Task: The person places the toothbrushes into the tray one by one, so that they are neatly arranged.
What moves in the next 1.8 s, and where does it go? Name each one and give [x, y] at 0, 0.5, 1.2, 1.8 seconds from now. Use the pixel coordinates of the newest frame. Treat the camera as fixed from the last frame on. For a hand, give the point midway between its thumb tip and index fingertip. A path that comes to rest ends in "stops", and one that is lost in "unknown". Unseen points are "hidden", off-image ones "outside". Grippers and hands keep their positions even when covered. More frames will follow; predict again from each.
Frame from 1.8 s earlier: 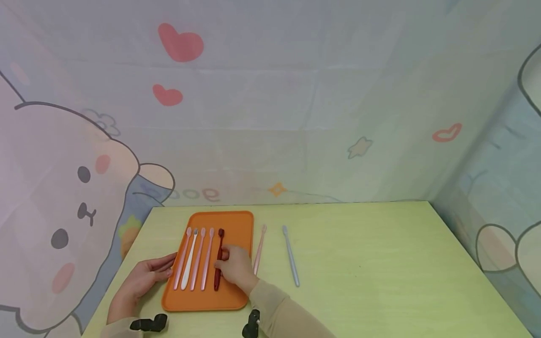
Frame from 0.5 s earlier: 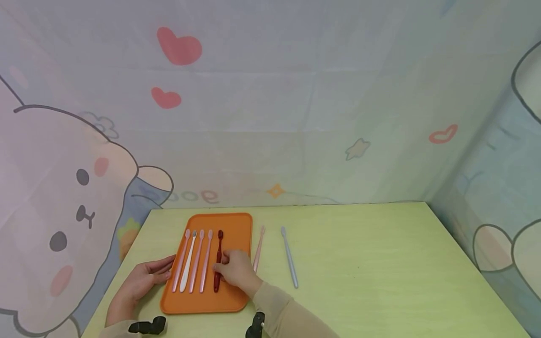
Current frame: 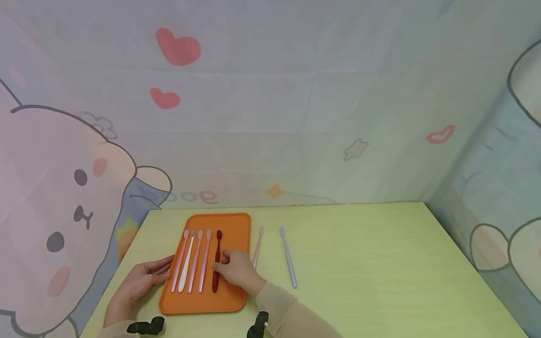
right hand: [219, 253] [237, 246] [283, 243] [283, 247]

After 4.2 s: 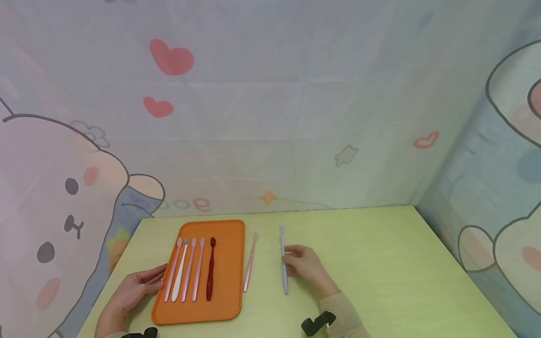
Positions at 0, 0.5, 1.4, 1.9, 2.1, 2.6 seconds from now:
light blue toothbrush: [284, 260] [279, 261] [265, 267] [256, 270] [249, 269] [230, 267]
right hand: [280, 248] [275, 249] [263, 255] [254, 256] [248, 256] [230, 253]

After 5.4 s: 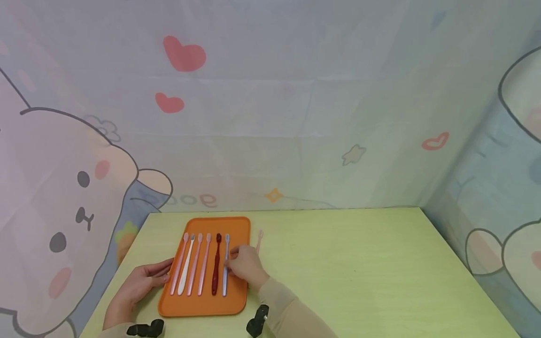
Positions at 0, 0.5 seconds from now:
right hand: [228, 252] [246, 243]

